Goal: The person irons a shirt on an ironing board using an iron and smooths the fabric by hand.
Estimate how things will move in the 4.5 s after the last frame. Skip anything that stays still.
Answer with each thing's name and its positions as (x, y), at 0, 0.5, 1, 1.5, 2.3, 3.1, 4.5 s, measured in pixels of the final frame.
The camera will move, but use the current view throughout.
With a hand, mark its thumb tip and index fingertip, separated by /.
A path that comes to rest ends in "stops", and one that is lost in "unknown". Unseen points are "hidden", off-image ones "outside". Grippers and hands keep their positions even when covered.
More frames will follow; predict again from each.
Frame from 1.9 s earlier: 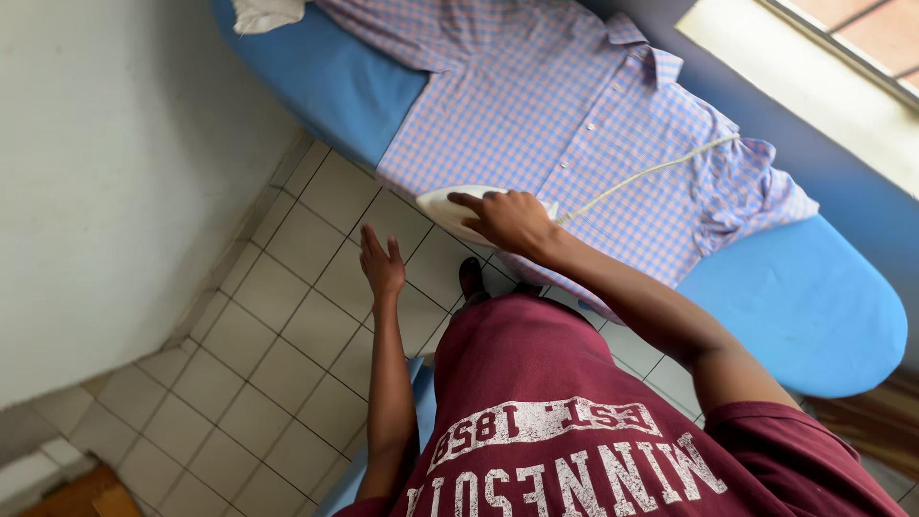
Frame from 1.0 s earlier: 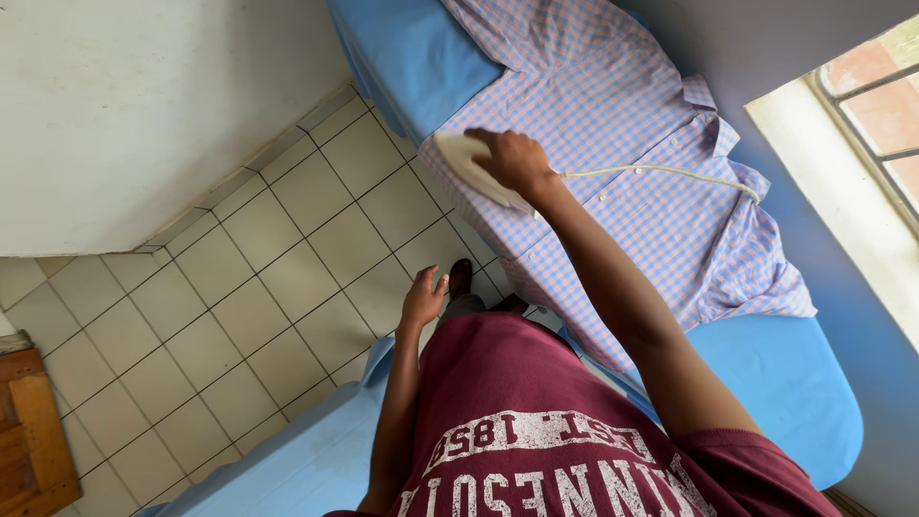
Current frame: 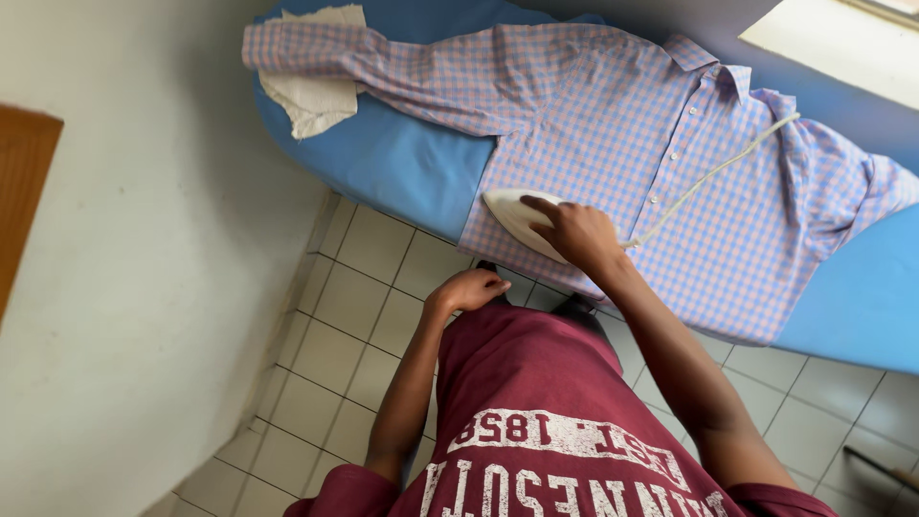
white corded clothes iron: (534, 223) (474, 197) (459, 169) (536, 211) (599, 179) (497, 159) (476, 180)
left hand: (509, 283)/(495, 294) (493, 286)/(478, 296) (444, 224)/(446, 242) (522, 146)/(523, 138) (515, 151)/(520, 111) (460, 88)/(467, 55) (461, 83)/(468, 53)
right hand: (530, 226)/(524, 195) (470, 200)/(466, 169) (445, 169)/(448, 135) (533, 222)/(551, 193) (610, 170)/(637, 160) (494, 162)/(512, 138) (461, 187)/(468, 157)

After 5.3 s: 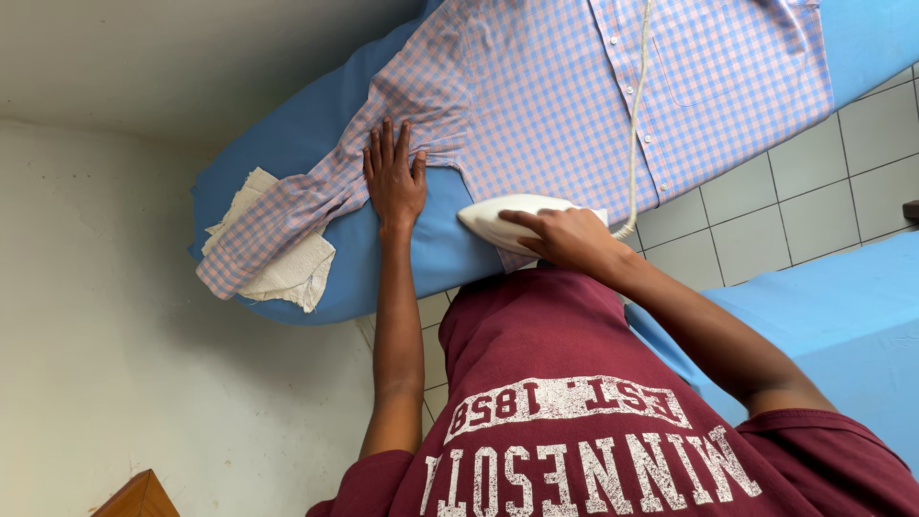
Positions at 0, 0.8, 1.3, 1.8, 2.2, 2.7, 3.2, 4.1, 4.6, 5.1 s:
white corded clothes iron: (523, 224) (496, 125) (524, 145) (518, 94) (561, 148) (580, 95) (603, 116) (518, 102) (517, 153) (522, 162)
left hand: (425, 151)/(407, 123) (423, 152)/(406, 126) (421, 150)/(404, 123) (421, 149)/(405, 124) (429, 141)/(406, 124) (542, 155)/(519, 119) (538, 153)/(523, 123) (418, 172)/(455, 142) (410, 176)/(438, 190) (401, 178)/(423, 206)
right hand: (518, 242)/(502, 211) (493, 116)/(499, 80) (525, 144)/(519, 109) (518, 79)/(520, 40) (561, 145)/(563, 111) (583, 76)/(602, 44) (608, 95)/(628, 69) (512, 79)/(521, 45) (514, 146)/(513, 111) (519, 154)/(517, 119)

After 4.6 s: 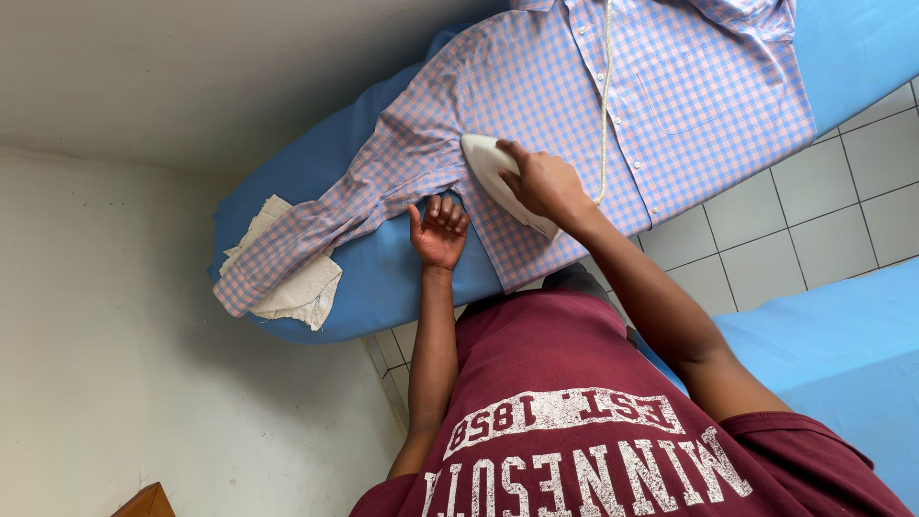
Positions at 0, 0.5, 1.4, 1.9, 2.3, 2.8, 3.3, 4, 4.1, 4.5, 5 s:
white corded clothes iron: (507, 181) (512, 189) (509, 232) (535, 253) (581, 220) (592, 163) (536, 191) (609, 177) (638, 149) (776, 92) (759, 82)
left hand: (406, 203)/(433, 216) (398, 206)/(419, 231) (376, 205)/(398, 228) (385, 205)/(405, 214) (495, 206)/(492, 209) (532, 216)/(514, 181) (441, 197)/(463, 179) (436, 191)/(466, 169) (466, 184)/(496, 161) (523, 191)/(533, 160) (575, 202)/(542, 176)
right hand: (503, 174)/(502, 142) (509, 182)/(507, 149) (501, 235)/(495, 200) (526, 271)/(513, 238) (582, 223)/(585, 190) (596, 144)/(616, 115) (534, 186)/(530, 153) (634, 189)/(633, 158) (675, 161)/(675, 127) (870, 40)/(819, 71) (847, 37)/(826, 68)

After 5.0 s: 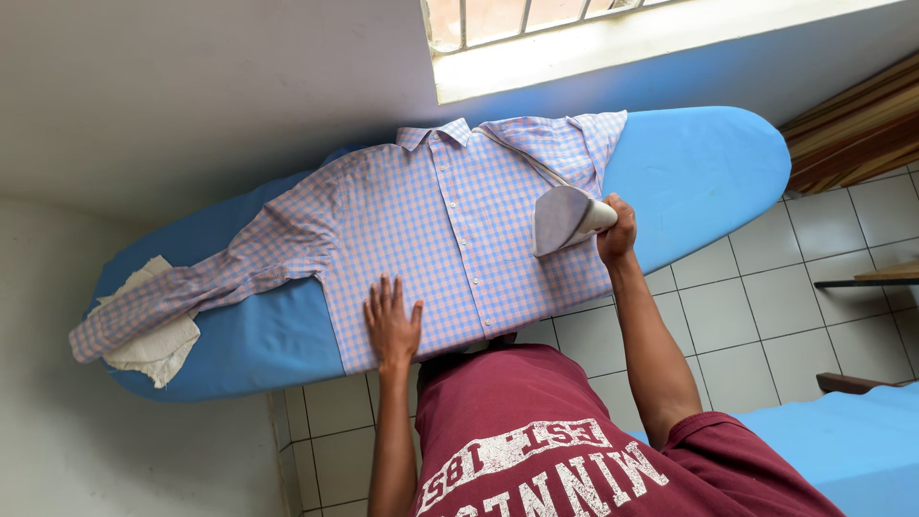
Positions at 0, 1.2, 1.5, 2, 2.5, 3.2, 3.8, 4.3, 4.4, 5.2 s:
left hand: (420, 302)/(396, 276) (310, 310)/(344, 287) (334, 327)/(342, 315) (357, 336)/(344, 309) (327, 322)/(314, 296) (319, 316)/(309, 296) (321, 314)/(310, 294) (320, 313)/(311, 293) (321, 312)/(312, 292) (382, 256)/(370, 230)
right hand: (618, 195)/(608, 216) (670, 294)/(644, 300) (494, 289)/(482, 293) (391, 285)/(405, 251) (335, 352)/(340, 305) (366, 278)/(350, 265) (412, 259)/(410, 258) (344, 359)/(333, 325) (363, 337)/(360, 304) (406, 295)/(412, 265)

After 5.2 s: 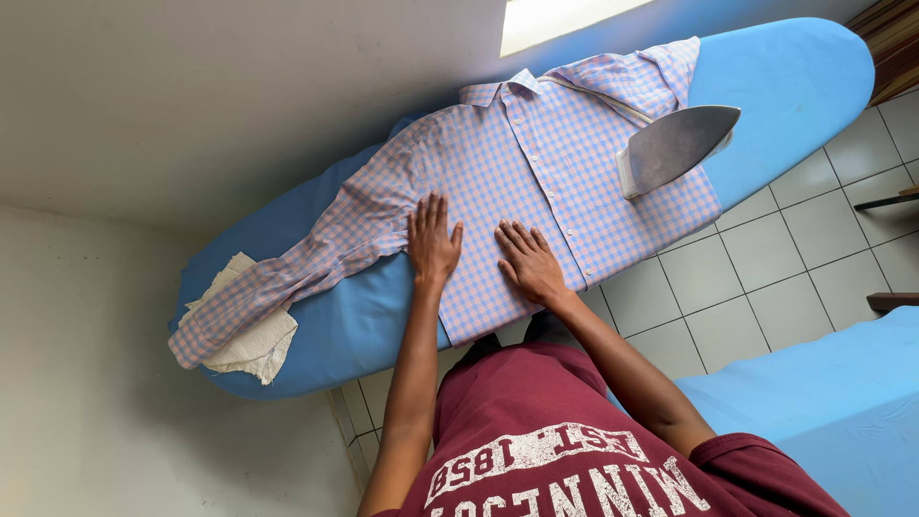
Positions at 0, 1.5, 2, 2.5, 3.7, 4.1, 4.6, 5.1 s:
left hand: (463, 224)/(445, 197) (419, 217)/(441, 201) (495, 318)/(475, 287) (463, 316)/(435, 290) (464, 315)/(437, 289) (463, 314)/(436, 287) (461, 312)/(434, 285) (466, 290)/(443, 266)
right hand: (500, 259)/(500, 229) (525, 274)/(499, 268) (517, 248)/(486, 239) (461, 223)/(451, 221) (483, 193)/(463, 184) (475, 273)/(469, 273) (510, 228)/(503, 191) (501, 264)/(507, 236)

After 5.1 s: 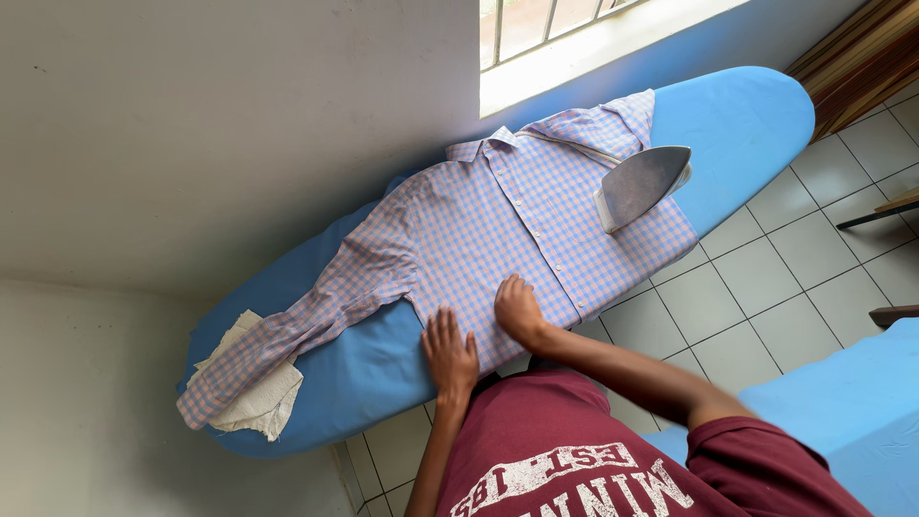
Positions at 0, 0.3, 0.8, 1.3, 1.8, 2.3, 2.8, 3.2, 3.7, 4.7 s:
white corded clothes iron: (642, 187) (642, 187) (642, 187) (642, 187) (642, 187) (583, 226) (438, 337) (420, 338) (421, 284) (466, 316)
left hand: (471, 330)/(446, 308) (506, 266)/(491, 239) (454, 308)/(435, 281) (449, 339)/(420, 319) (531, 285)/(506, 258) (463, 340)/(429, 328) (436, 378)/(400, 368) (432, 380)/(392, 375) (446, 350)/(416, 329) (427, 337)/(403, 316)
right hand: (502, 303)/(506, 275) (509, 282)/(508, 258) (500, 291)/(503, 258) (512, 336)/(499, 314) (692, 216)/(715, 177) (612, 227)/(614, 210) (437, 342)/(427, 321) (421, 345)/(409, 321) (423, 275)/(421, 250) (463, 317)/(454, 294)

